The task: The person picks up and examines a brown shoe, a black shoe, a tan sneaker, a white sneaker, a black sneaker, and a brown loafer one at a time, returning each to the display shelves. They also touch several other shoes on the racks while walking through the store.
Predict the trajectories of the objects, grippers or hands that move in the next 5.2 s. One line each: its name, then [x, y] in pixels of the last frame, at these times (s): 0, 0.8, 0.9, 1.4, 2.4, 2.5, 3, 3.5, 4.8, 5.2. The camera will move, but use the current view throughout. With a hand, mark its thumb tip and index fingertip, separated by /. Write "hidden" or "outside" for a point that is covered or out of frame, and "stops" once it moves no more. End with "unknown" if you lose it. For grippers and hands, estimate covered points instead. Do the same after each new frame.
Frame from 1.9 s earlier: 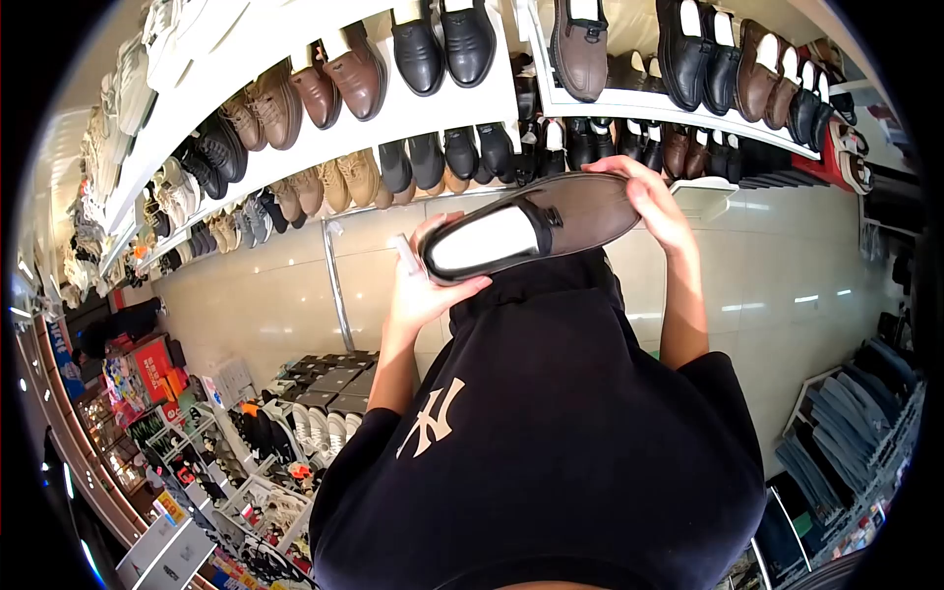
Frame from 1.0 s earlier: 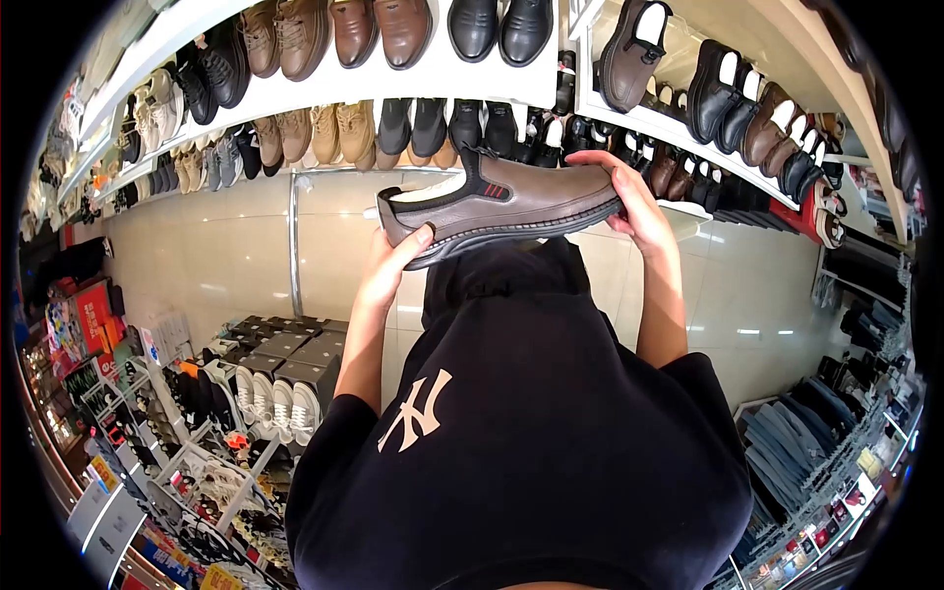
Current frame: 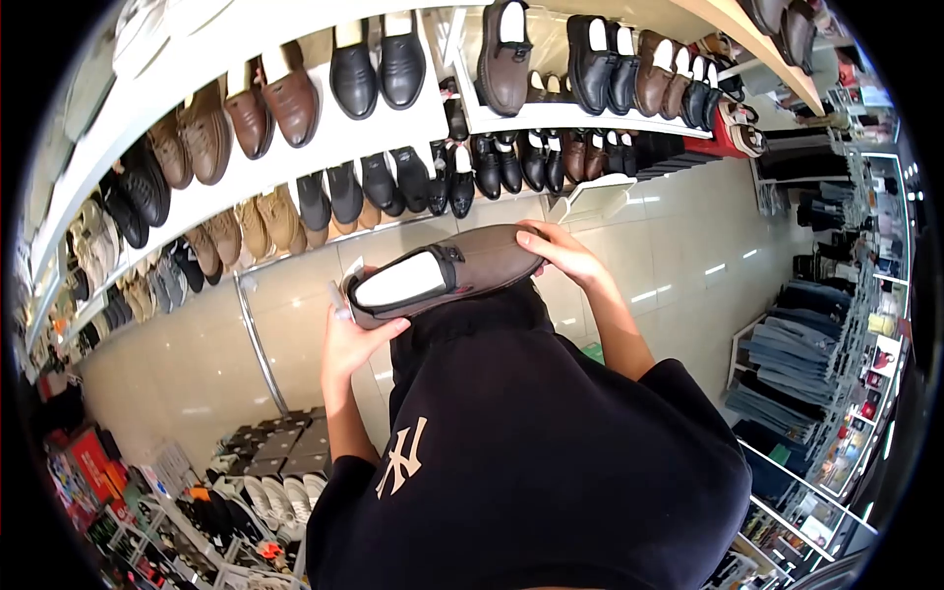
brown leather slip-on shoe: [450, 273] [595, 75] [589, 68] [557, 68] stops
black leather slip-on shoe: [622, 69] [622, 69] [622, 69] [622, 69] [622, 69] [624, 71] [642, 69] [591, 151] [613, 178] [600, 165]
left hand: [406, 320]/[377, 273] [522, 212]/[510, 197] [541, 219]/[526, 206] [568, 224]/[550, 219] [600, 216]/[580, 205] [600, 216]/[579, 207] [600, 223]/[583, 213] [632, 147]/[568, 95] [603, 202]/[575, 185] [574, 180]/[551, 165]
right hand: [520, 234]/[511, 230] [614, 134]/[598, 114] [602, 121]/[589, 105] [565, 103]/[549, 114] [625, 112]/[618, 113] [625, 109]/[616, 111] [647, 100]/[640, 102] [636, 186]/[613, 194] [642, 152]/[615, 154] [645, 135]/[614, 130]

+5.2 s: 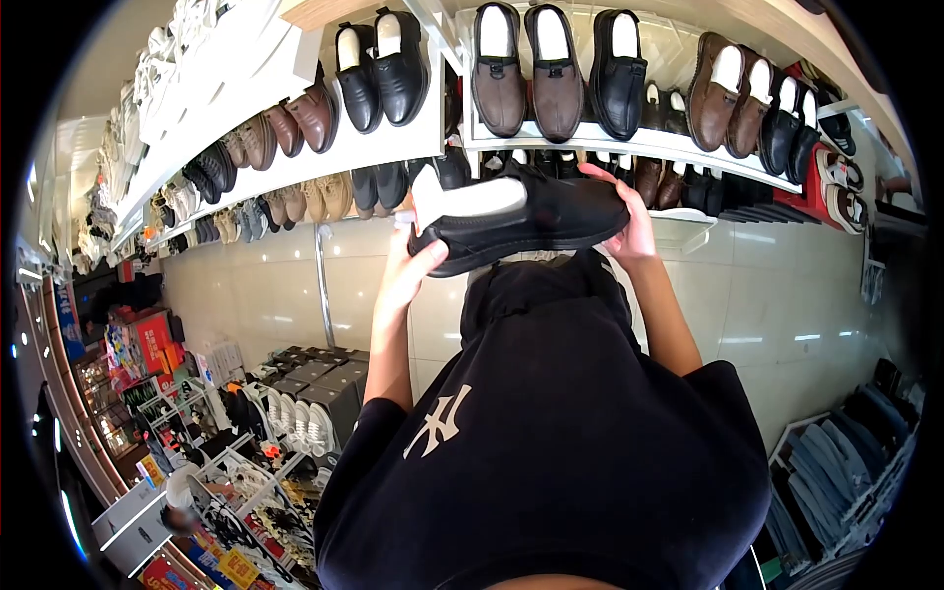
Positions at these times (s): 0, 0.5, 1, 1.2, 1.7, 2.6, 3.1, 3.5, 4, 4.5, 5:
black leather slip-on shoe: [522, 220] [528, 216] [552, 230] [560, 250] [637, 145] [668, 76] [667, 89] stops
left hand: [443, 246]/[444, 220] [448, 240]/[473, 239] [484, 247]/[481, 248] [500, 258]/[496, 258] [515, 232]/[524, 222] [523, 267]/[525, 261] [527, 236]/[531, 237] [430, 308]/[428, 310] [458, 335]/[458, 336] [419, 311]/[424, 310] [373, 361]/[380, 361]
right hand: [621, 180]/[583, 170] [629, 171]/[592, 176] [619, 216]/[605, 193] [612, 278]/[596, 231] [652, 169]/[665, 133] [664, 91]/[694, 85] [590, 333]/[590, 336] [612, 258]/[613, 260] [547, 224]/[550, 222] [541, 262]/[549, 261] [406, 276]/[415, 272]

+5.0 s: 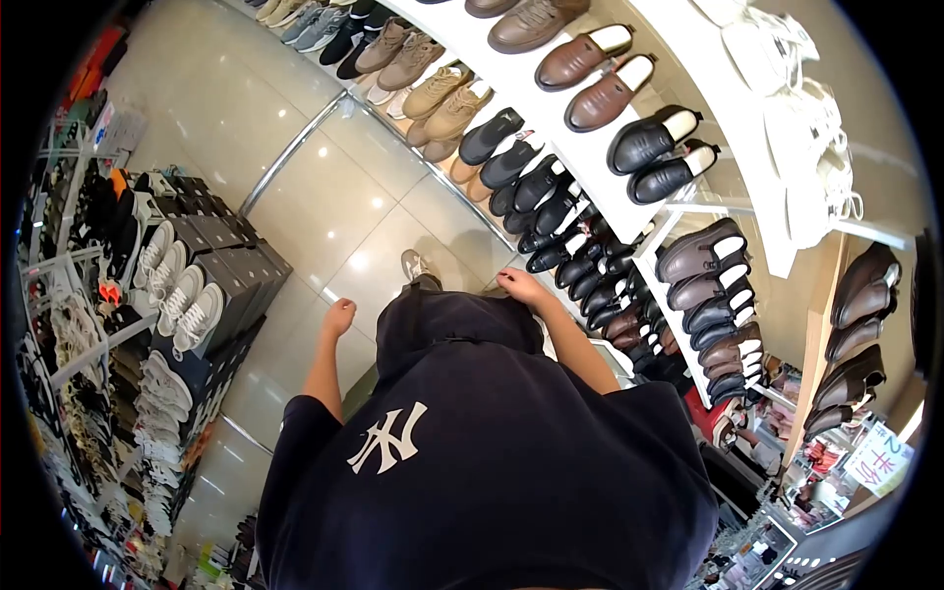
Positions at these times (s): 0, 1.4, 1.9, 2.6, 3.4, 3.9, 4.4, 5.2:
tan lace-up sneaker: [435, 91] [429, 85] [435, 92] [400, 97] [224, 98] [221, 84] [220, 126] [202, 127]
left hand: [351, 304]/[351, 305] [310, 239]/[318, 243] [291, 201]/[297, 208] [248, 179]/[256, 184] [206, 94]/[232, 95] [134, 131]/[169, 111] [172, 142]/[188, 141] [164, 145]/[175, 126]
right hand: [497, 278]/[497, 277] [440, 83]/[454, 68] [446, 85]/[460, 75] [411, 101]/[424, 97] [250, 98]/[282, 77] [265, 59]/[270, 78] [279, 64]/[277, 100] [256, 126]/[272, 85]

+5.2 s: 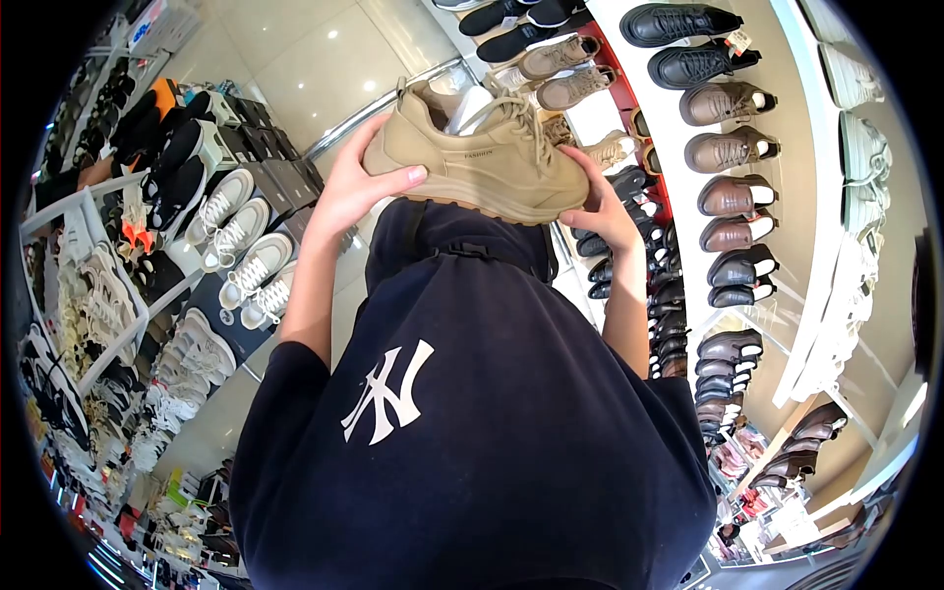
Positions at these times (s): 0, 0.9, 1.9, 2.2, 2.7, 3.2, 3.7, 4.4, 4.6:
tan lace-up sneaker: [475, 162] [493, 181] [508, 190] [508, 170] [580, 141] [586, 130] stops
left hand: [424, 171]/[404, 119] [477, 176]/[466, 127] [486, 189]/[492, 137] [475, 151]/[466, 123] [384, 265]/[379, 267] [472, 222]/[464, 221] [437, 190]/[427, 192] [329, 142]/[328, 147] [324, 165]/[324, 170]
right hand: [564, 219]/[565, 151] [554, 162]/[551, 149] [573, 195]/[561, 177] [571, 168]/[561, 154] [592, 146]/[599, 146] [610, 132]/[609, 137] [589, 137]/[587, 136] [503, 212]/[508, 204] [504, 159]/[507, 158]

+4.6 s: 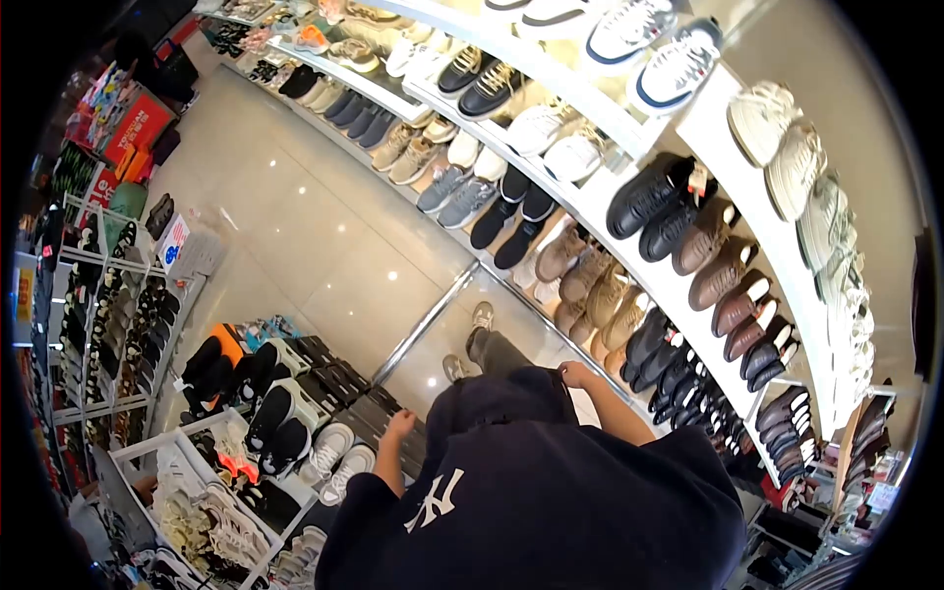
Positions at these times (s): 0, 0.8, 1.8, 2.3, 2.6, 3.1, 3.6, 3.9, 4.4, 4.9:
cream and gray sneaker: [354, 53] [354, 53] [354, 53] [354, 53] [354, 53] [333, 48] [256, 67] [236, 69] [216, 87] [236, 77]
left hand: [414, 415]/[413, 417] [352, 285]/[354, 292] [284, 249]/[289, 257] [279, 236]/[284, 245] [262, 184]/[264, 193] [257, 133]/[259, 140] [231, 59]/[248, 64] [202, 75]/[222, 75] [187, 96]/[204, 93] [211, 72]/[222, 77]
right hand: [557, 377]/[557, 373] [462, 247]/[462, 247] [366, 155]/[369, 160] [364, 73]/[363, 78] [355, 49]/[358, 55] [340, 43]/[341, 47] [264, 57]/[266, 60] [238, 57]/[242, 57] [219, 65]/[222, 68] [239, 57]/[243, 60]

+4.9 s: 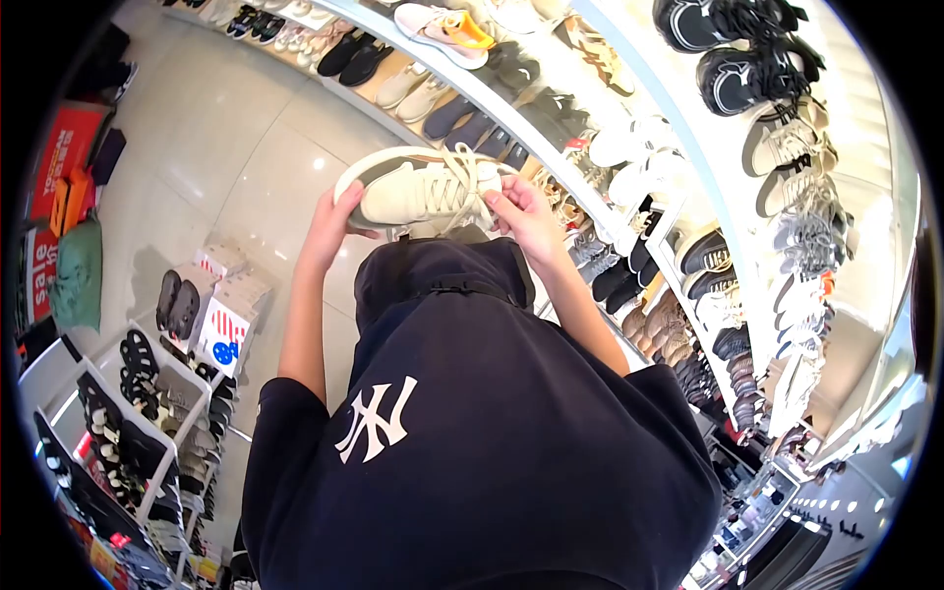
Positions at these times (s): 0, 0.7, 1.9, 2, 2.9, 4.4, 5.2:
cream and gray sneaker: [428, 192] [535, 107] stops
left hand: [360, 184]/[373, 178] [324, 358]/[324, 357] [393, 247]/[392, 248] [398, 270]/[394, 270] [428, 315]/[424, 313] [464, 308]/[456, 303] [465, 309]/[455, 302]
right hand: [491, 194]/[488, 193] [558, 113]/[562, 114] [511, 290]/[514, 284] [518, 280]/[518, 273] [560, 327]/[556, 322] [547, 343]/[544, 338] [544, 346]/[541, 343]

